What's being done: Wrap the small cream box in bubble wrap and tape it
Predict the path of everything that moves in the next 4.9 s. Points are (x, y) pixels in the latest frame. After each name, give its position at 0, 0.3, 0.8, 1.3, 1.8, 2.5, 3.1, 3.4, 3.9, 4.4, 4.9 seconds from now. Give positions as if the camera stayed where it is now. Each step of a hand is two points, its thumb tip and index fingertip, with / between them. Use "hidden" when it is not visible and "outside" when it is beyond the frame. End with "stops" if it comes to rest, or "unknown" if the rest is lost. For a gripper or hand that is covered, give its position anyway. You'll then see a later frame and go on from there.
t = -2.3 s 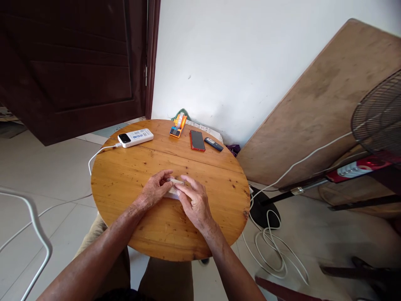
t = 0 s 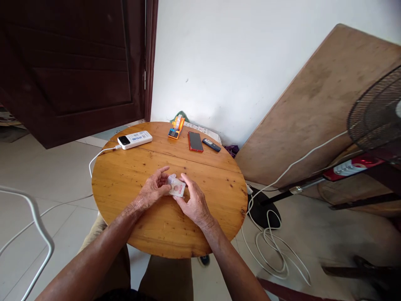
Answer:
strip of clear tape: hidden hidden hidden hidden (171, 165) (183, 158) (186, 153) (184, 153) (181, 160) stops
left hand: (172, 186)/(170, 167) (171, 186)/(170, 169) (171, 187)/(170, 171) (172, 193)/(173, 170) (171, 197)/(175, 170) (168, 198)/(179, 182) (169, 202)/(179, 188) (175, 197)/(176, 191) (174, 195)/(175, 185) (169, 187)/(169, 188) (156, 179)/(156, 168)
right hand: (177, 193)/(180, 173) (177, 195)/(180, 175) (180, 190)/(175, 192) (189, 177)/(186, 180) (191, 166)/(189, 171) (192, 155)/(190, 159) (190, 150)/(189, 154) (194, 149)/(191, 151) (190, 178)/(185, 169) (197, 185)/(194, 173) (205, 186)/(201, 179)

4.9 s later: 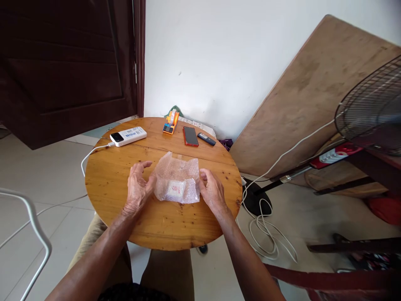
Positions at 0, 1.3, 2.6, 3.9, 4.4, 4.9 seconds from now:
small cream box: (175, 190) (174, 190) (216, 183) (178, 182) (174, 184) (174, 185)
bubble wrap sheet: (177, 179) (176, 194) (173, 186) stops
left hand: (153, 175)/(152, 164) (154, 201)/(163, 192) (179, 208)/(174, 182) (166, 203)/(166, 179) stops
right hand: (202, 180)/(198, 173) (176, 200)/(176, 180) (182, 188)/(181, 178) (181, 191)/(180, 174) (179, 194)/(177, 174) (182, 207)/(183, 183)

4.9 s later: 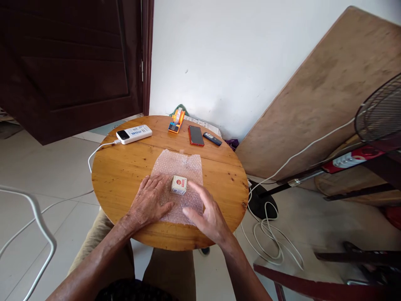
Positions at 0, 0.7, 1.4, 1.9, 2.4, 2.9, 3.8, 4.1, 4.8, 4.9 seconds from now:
bubble wrap sheet: (177, 185) (178, 174) (179, 173) (178, 177) (173, 173) (173, 173) (171, 174) (175, 174) (180, 173) (180, 174)
left hand: (168, 201)/(169, 178) (166, 192)/(164, 170) (174, 180)/(174, 184) (174, 185)/(173, 187) (174, 184)/(173, 185) (172, 182)/(170, 185) (161, 182)/(156, 173) (172, 183)/(171, 183) (173, 192)/(176, 196) (176, 192)/(177, 195)
right hand: (186, 207)/(188, 183) (190, 187)/(187, 190) (186, 183)/(185, 185) (198, 185)/(191, 182) (182, 195)/(177, 189) (181, 195)/(178, 191) (186, 195)/(174, 189) (186, 193)/(176, 190) (182, 195)/(187, 185) (187, 196)/(191, 187)

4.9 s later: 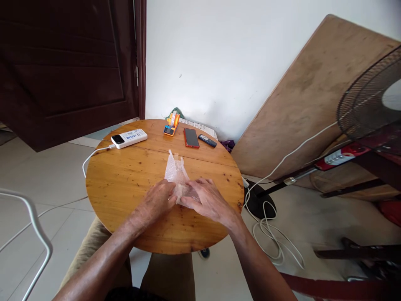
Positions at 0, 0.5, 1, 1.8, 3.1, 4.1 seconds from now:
left hand: (171, 194)/(173, 197) (173, 194)/(173, 196) (173, 194)/(174, 194) (174, 194)/(178, 195) (173, 189)/(174, 189) (175, 191)/(180, 175)
right hand: (183, 198)/(186, 189) (193, 192)/(194, 194) (192, 192)/(192, 188) (182, 182)/(185, 171) (190, 182)/(178, 178) (188, 165)/(183, 162)

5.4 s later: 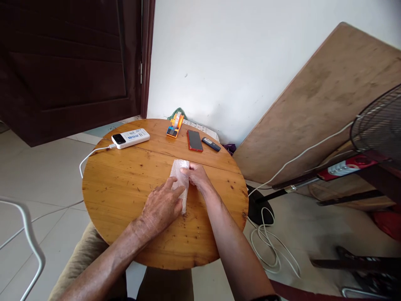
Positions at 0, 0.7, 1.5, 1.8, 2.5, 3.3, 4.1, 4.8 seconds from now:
bubble wrap sheet: (180, 181) (180, 180) (181, 191) (180, 199) (174, 206) (173, 201) (173, 202) (172, 206)
strip of clear tape: hidden hidden (188, 178) (186, 191) (180, 187) (175, 182) (176, 183) (178, 186)
left hand: (176, 199)/(183, 192) (175, 198)/(181, 199) (173, 197)/(174, 191) (171, 197)/(170, 180) (162, 209)/(178, 191) (172, 197)/(169, 198) (178, 201)/(177, 183) (177, 202)/(178, 189)
right hand: (180, 169)/(182, 171) (183, 168)/(185, 171) (185, 189)/(186, 194) (186, 199)/(181, 199) (186, 212)/(175, 210) (175, 210)/(176, 192) (178, 202)/(177, 192) (178, 204)/(176, 198)

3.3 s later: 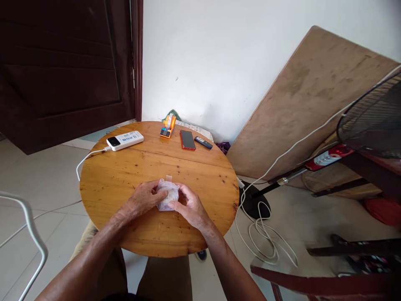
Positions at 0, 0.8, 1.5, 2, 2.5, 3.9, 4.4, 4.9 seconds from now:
strip of clear tape: (169, 178) (169, 178) (171, 181) (170, 180) (176, 179) (168, 193) hidden hidden
left hand: (166, 192)/(164, 194) (172, 195)/(172, 179) (171, 196)/(173, 184) (171, 198)/(174, 186) (169, 195)/(171, 185) (166, 190)/(168, 184) stops
right hand: (169, 203)/(170, 187) (172, 196)/(171, 188) (172, 198)/(171, 193) (172, 186)/(172, 191) (172, 183)/(171, 192) (172, 194)/(163, 189) (170, 202)/(164, 193) (171, 204)/(173, 184)

